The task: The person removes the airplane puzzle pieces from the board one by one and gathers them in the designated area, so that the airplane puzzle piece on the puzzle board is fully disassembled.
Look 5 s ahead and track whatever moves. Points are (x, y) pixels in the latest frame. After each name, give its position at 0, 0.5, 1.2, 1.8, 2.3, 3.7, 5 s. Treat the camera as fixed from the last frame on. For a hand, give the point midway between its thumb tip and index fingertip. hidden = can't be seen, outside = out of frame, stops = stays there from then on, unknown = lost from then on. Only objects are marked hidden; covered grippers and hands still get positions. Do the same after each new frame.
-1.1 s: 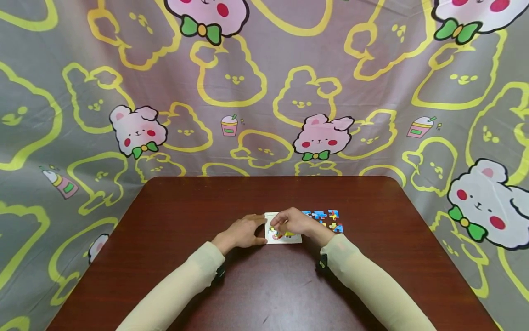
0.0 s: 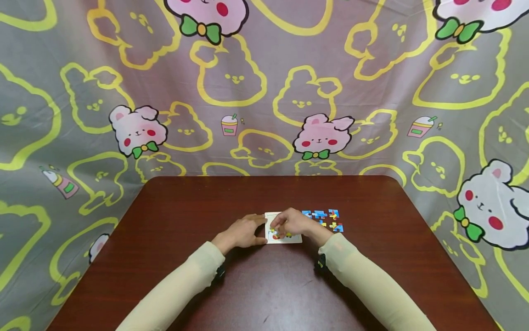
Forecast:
white and red puzzle piece: (273, 236) (274, 235) (273, 235) (279, 233) (288, 231) (309, 237) (309, 239)
right hand: (275, 231) (274, 231) (274, 231) (280, 229) (289, 227) (310, 234) (300, 230)

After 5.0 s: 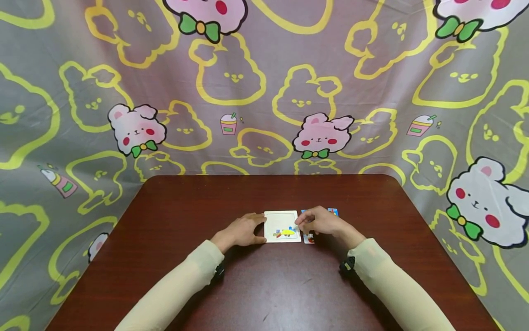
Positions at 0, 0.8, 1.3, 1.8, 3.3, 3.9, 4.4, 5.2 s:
yellow, red and white puzzle piece: (282, 235) (282, 235) (282, 235) (282, 234) (291, 230) (304, 230) (313, 231) (324, 237)
right hand: (299, 229) (286, 228) (284, 230) (282, 229) (292, 224) (306, 225) (315, 227) (324, 233)

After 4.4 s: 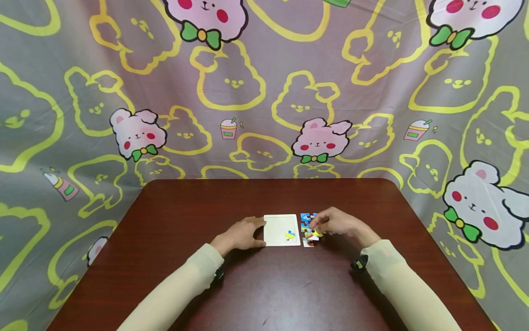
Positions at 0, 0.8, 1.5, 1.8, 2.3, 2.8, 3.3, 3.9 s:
yellow, red and white puzzle piece: (312, 235) (323, 241) stops
right hand: (314, 231) (323, 237) (321, 235) (315, 231) (300, 229) (292, 232) stops

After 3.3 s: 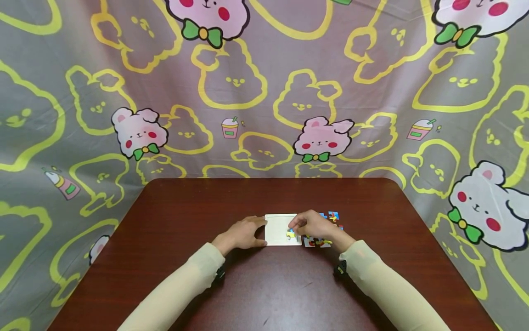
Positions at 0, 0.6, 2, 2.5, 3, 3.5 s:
yellow, blue and white puzzle piece: (293, 235) (294, 235) (314, 232) (325, 233) (334, 237) (339, 240)
right hand: (292, 232) (292, 232) (315, 226) (326, 227) (336, 231) (339, 234)

